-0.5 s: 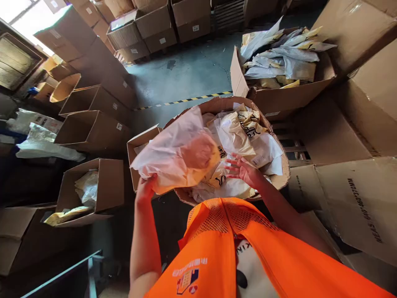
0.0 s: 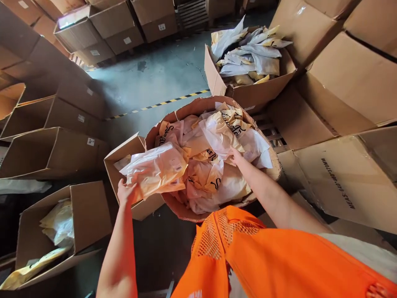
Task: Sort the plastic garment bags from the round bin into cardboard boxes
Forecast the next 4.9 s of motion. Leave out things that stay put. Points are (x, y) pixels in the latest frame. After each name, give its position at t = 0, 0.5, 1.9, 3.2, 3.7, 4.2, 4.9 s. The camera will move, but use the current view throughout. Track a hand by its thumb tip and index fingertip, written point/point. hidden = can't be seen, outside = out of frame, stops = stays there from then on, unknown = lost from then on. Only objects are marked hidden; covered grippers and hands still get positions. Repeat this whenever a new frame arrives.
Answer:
white and cream garment bag: (225, 146) (224, 155) (162, 181) (55, 258) stops
translucent yellow garment bag: hidden hidden hidden (205, 175) (211, 175) (225, 174) (191, 177)
left hand: (137, 183)/(125, 178) (203, 172)/(217, 171) (136, 215)/(130, 202) unknown

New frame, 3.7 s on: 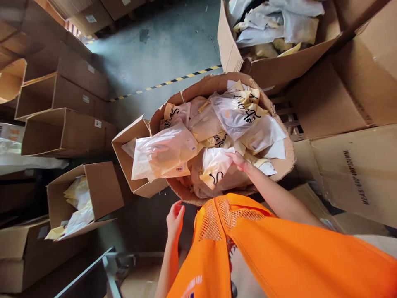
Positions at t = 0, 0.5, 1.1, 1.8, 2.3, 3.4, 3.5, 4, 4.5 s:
translucent yellow garment bag: (216, 160) (218, 156) (177, 147) (172, 165) (45, 210) (78, 204) stops
glossy white garment bag: hidden hidden hidden hidden (225, 172) (207, 145) (209, 145) (218, 154) (211, 163)
left hand: (186, 206)/(182, 203) (198, 163)/(203, 160) (167, 183)/(168, 175) (135, 194)/(141, 184) (106, 201)/(113, 194) (199, 162)/(205, 161) (197, 161)/(202, 163) (183, 170)/(189, 171) (175, 175)/(181, 175)

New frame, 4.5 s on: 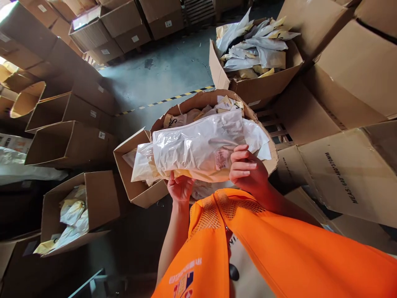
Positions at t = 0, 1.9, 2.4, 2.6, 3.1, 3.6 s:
glossy white garment bag: (198, 147) hidden (393, 235) stops
white garment bag with barcode: (228, 122) (228, 122) (240, 131) (245, 135) (255, 130) (259, 138)
left hand: (172, 170)/(178, 169) (206, 177)/(205, 176) (208, 193)/(203, 191) unknown

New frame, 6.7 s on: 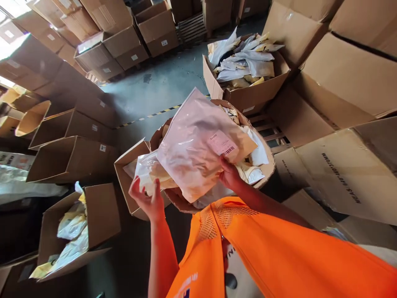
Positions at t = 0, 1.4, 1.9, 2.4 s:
garment bag with black lettering: (200, 145) (51, 212) (71, 216) (71, 216)
frosted garment bag with label: hidden (199, 136) (196, 133) (202, 145)
left hand: (156, 179)/(139, 178) (111, 235)/(113, 229) (173, 217)/(175, 211) (172, 181)/(183, 173)
right hand: (219, 157)/(216, 154) (207, 149)/(207, 150) (198, 141)/(198, 141) (194, 178)/(193, 175)

